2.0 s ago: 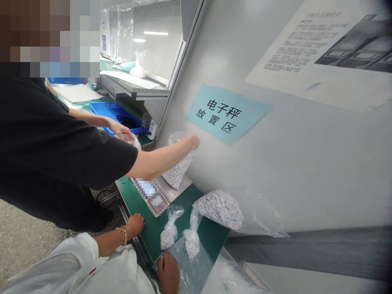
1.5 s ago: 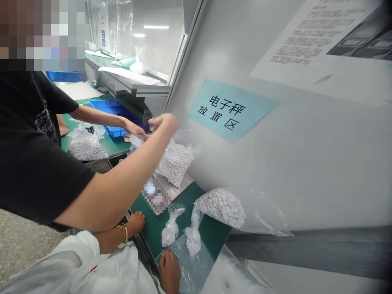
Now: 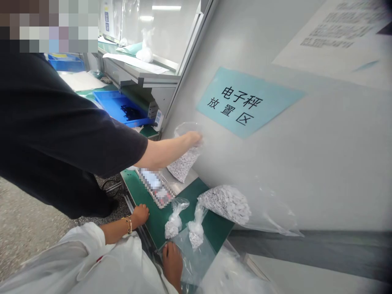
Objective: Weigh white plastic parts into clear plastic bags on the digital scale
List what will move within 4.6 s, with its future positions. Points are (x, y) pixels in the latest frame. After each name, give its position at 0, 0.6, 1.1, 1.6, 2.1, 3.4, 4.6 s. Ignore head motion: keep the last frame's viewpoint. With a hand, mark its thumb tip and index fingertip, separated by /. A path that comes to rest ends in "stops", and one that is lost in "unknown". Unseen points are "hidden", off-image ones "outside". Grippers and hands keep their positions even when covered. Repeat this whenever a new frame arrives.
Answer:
left hand: (150, 213)/(145, 213) (149, 211)/(141, 216) (149, 212)/(141, 216) (149, 211)/(144, 213) (148, 214)/(146, 212) (141, 192)/(143, 197) (149, 213)/(146, 212)

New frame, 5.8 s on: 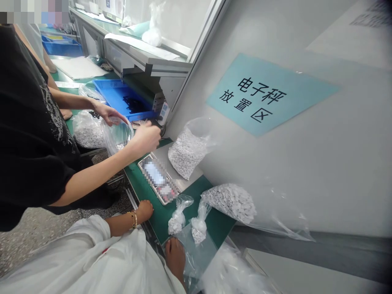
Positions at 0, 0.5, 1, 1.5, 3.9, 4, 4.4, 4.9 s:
right hand: (169, 241)/(169, 246) (169, 241)/(169, 246) (169, 241)/(168, 246) (170, 241)/(169, 245) (176, 245)/(173, 249) (175, 246)/(173, 251) (174, 245)/(172, 249) (164, 251)/(173, 241)

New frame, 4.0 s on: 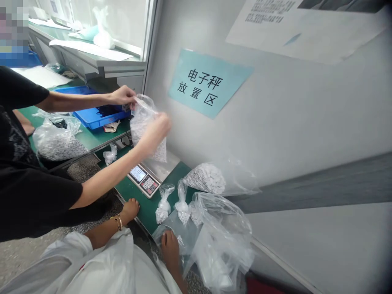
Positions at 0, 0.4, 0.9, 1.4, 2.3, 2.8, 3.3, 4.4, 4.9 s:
clear plastic bag: (179, 237) (179, 237) (179, 237) (179, 237) (179, 237) (179, 237) (181, 232) (179, 244) (175, 244)
left hand: (163, 179)/(160, 186) (138, 206)/(136, 206) (139, 206)/(136, 206) (139, 206)/(136, 206) (139, 207)/(137, 206) (139, 208)/(137, 206) (160, 177)/(161, 179) unknown
right hand: (165, 234)/(163, 238) (164, 233)/(163, 237) (156, 242)/(162, 230) (165, 244)/(159, 234) (169, 235)/(166, 230) (162, 238)/(158, 232) (166, 230)/(164, 225) (187, 236)/(181, 229) (181, 220)/(175, 213)

